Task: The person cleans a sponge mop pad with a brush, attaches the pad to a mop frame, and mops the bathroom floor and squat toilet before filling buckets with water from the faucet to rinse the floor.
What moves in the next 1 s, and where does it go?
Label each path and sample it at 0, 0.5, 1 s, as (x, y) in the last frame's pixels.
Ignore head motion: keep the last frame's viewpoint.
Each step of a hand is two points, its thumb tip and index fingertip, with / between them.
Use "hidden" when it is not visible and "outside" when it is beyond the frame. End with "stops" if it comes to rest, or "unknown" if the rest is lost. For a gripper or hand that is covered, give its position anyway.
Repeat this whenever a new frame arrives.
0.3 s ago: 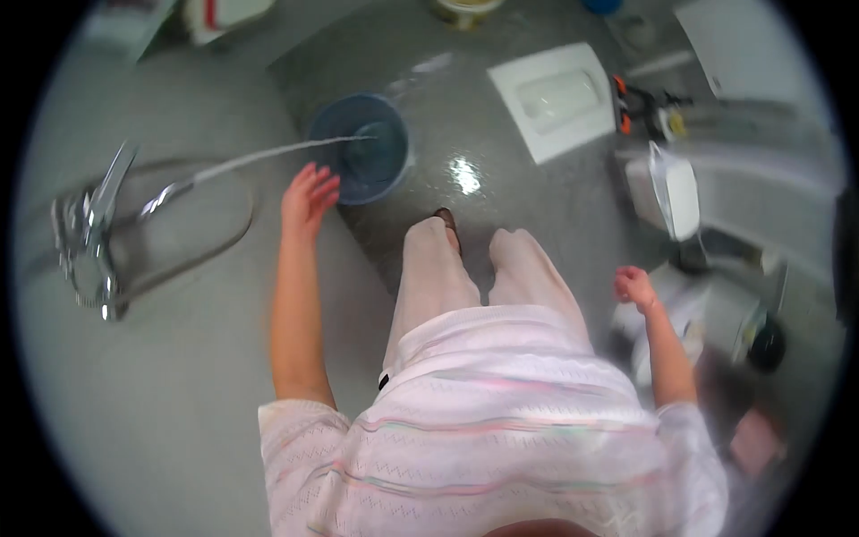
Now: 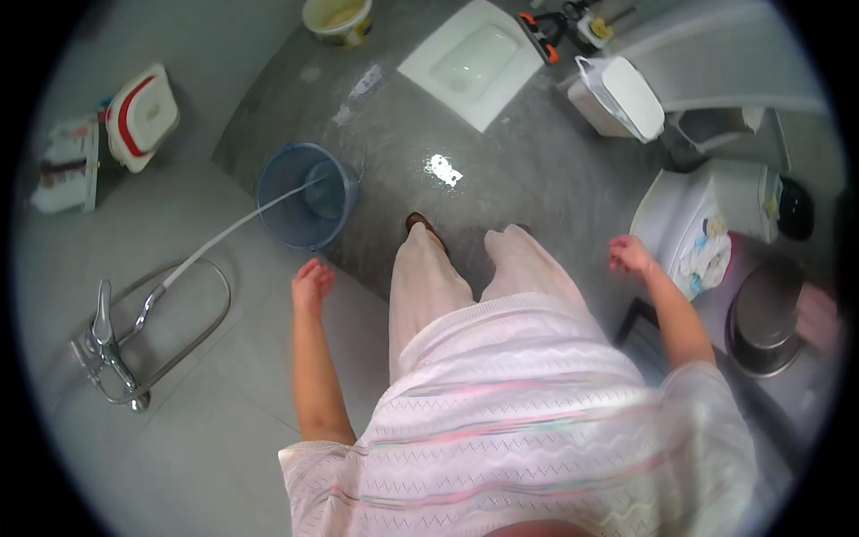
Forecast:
left hand: (318, 267)/(316, 261) (456, 298)/(448, 293) (502, 343)/(497, 338)
right hand: (612, 250)/(609, 245) (684, 297)/(683, 287) (690, 323)/(695, 311)

